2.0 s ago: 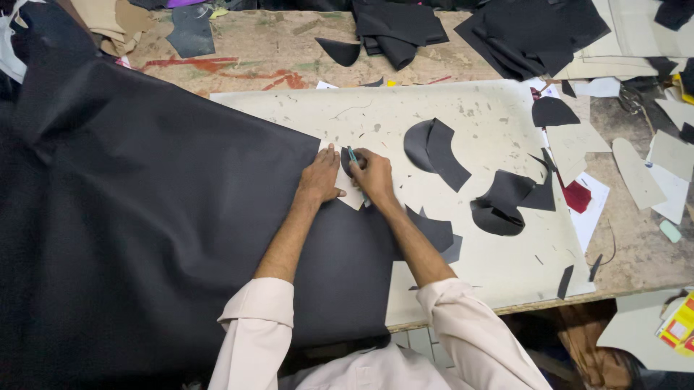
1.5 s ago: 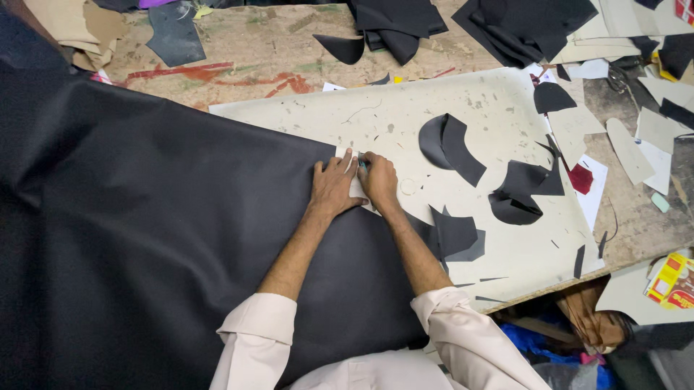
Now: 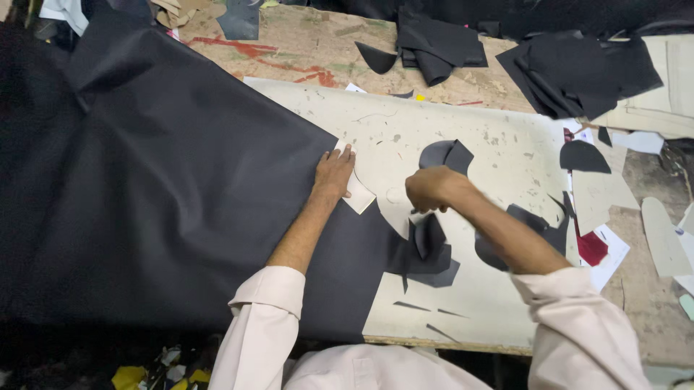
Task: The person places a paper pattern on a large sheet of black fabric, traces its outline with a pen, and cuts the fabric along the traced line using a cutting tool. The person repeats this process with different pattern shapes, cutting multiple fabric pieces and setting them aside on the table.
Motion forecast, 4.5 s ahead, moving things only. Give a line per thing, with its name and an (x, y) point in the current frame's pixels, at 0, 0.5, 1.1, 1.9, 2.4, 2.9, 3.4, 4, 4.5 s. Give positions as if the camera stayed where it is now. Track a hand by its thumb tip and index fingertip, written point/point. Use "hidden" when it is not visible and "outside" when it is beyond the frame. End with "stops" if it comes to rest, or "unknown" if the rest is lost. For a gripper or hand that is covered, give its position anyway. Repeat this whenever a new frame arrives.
teal cutting knife: (414, 209) (345, 163) (344, 172) hidden hidden (394, 183) (431, 148) (418, 164) (418, 164)
curved paper pattern: (354, 182) (354, 182) (354, 182) (354, 182) (354, 182) (354, 182) (354, 182) (314, 91) (320, 95)
left hand: (345, 194)/(351, 149) (370, 190)/(366, 153) (364, 173)/(352, 147) (355, 173)/(375, 144) (346, 200)/(364, 141) (349, 200)/(363, 141) (347, 197)/(362, 133) (307, 119)/(286, 86) (309, 124)/(288, 92)
right hand: (424, 202)/(420, 201) (326, 198)/(332, 190) (330, 174)/(337, 161) (352, 220)/(353, 211) (366, 226)/(356, 214) (371, 209)/(361, 209) (399, 171)/(392, 169) (342, 181)/(356, 175) (348, 149)/(343, 155)

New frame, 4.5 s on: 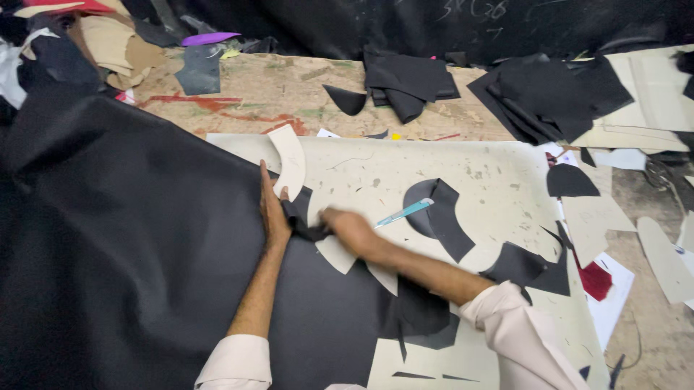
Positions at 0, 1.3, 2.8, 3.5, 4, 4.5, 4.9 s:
curved paper pattern: (291, 161) (299, 162) (295, 169) (311, 327) outside outside outside
curved black fabric piece: (305, 222) (451, 223) hidden hidden hidden hidden hidden
bunch of black fabric scraps: (520, 268) (520, 268) (520, 268) outside hidden hidden hidden
left hand: (283, 190)/(258, 162) (289, 193)/(267, 165) (284, 198)/(257, 177) (287, 364)/(274, 325) outside (410, 370)/(415, 331) unknown
right hand: (327, 212)/(323, 218) (434, 160)/(444, 162) (509, 347)/(534, 328) outside outside outside outside

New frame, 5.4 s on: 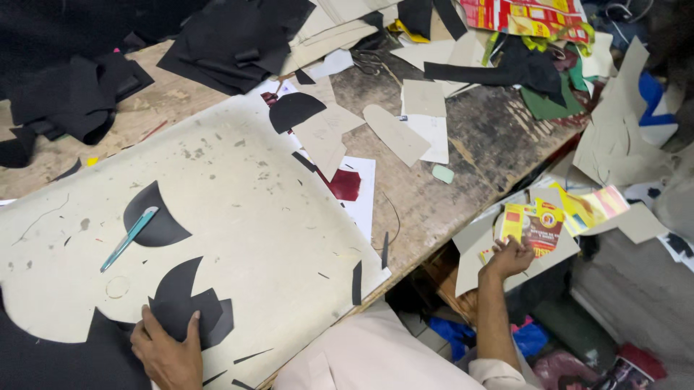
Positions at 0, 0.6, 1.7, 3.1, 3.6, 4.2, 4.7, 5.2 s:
large black fabric sheet: (54, 363) (54, 363) (54, 363) (54, 363) (54, 363) (54, 363) (54, 363) outside
black crescent fabric offcut: (177, 286) (236, 284) (289, 280) (289, 280) (289, 280) (258, 255) hidden hidden
rounded black fabric scrap: (152, 219) (152, 219) (146, 186) (315, 118) (102, 326) outside hidden hidden
black semicircular fabric piece: (294, 112) (294, 112) (294, 112) (323, 116) (98, 317) outside hidden hidden
wide angular paper pattern: (326, 132) (324, 131) (412, 146) (419, 113) (393, 91) (264, 138) stops
long round-tipped paper pattern: (396, 133) (396, 133) (395, 122) (412, 114) (401, 95) (275, 144) (275, 144) hidden
squarish paper pattern: (423, 97) (423, 97) (423, 97) (432, 115) (381, 88) hidden hidden hidden
pointed paper pattern: (424, 55) (424, 55) (424, 55) (424, 55) (401, 81) (249, 135) hidden hidden
left hand: (198, 320)/(148, 310) (224, 303)/(200, 276) (133, 188)/(114, 175) (299, 140)/(301, 132) (118, 329)/(106, 335) outside outside outside
right hand: (512, 234)/(521, 230) (311, 140)/(334, 96) (415, 135)/(432, 111) (422, 109)/(410, 70) (400, 78)/(400, 51) (238, 270)/(233, 250) outside/(259, 384) outside

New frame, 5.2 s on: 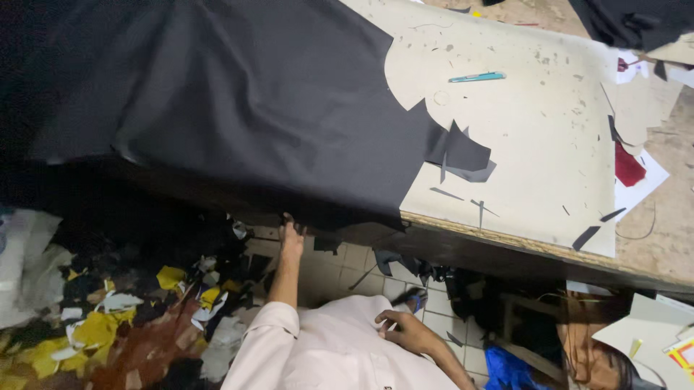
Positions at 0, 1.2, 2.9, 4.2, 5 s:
large black fabric sheet: (228, 103) (250, 121) outside (330, 76) (346, 45)
teal cutting knife: (477, 77) (477, 77) (477, 77) hidden (514, 110)
left hand: (286, 211)/(288, 207) (235, 219)/(248, 209) (134, 90)/(130, 102) (466, 147)/(461, 133) (450, 103)/(451, 116)
right hand: (383, 334)/(380, 323) (354, 260)/(348, 266) unknown

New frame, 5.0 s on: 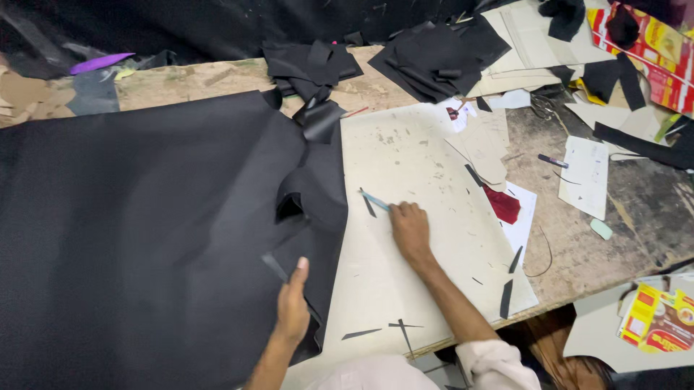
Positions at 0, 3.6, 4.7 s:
large black fabric sheet: (163, 244) (279, 219) (176, 286)
teal cutting knife: (378, 202) (490, 236) (490, 236)
left hand: (302, 264)/(316, 257) (241, 164)/(219, 146) outside
right hand: (395, 215)/(394, 208) (411, 343)/(411, 329) outside

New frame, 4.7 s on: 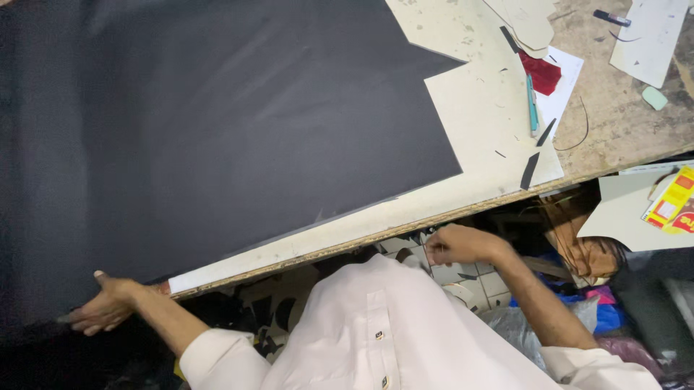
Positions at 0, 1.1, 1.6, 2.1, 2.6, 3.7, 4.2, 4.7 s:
large black fabric sheet: (206, 130) (199, 122) (249, 101) stops
left hand: (97, 279)/(57, 323) (75, 287)/(77, 299) (87, 250)/(34, 277) (341, 122)/(341, 80) (126, 68)/(91, 49) (240, 171)/(220, 139) unknown
right hand: (433, 260)/(438, 261) (371, 133)/(389, 97) (357, 129)/(366, 92) (266, 223)/(256, 191) (366, 110)/(371, 74) (468, 174)/(475, 165) (466, 176)/(473, 181) (462, 210)/(461, 201)

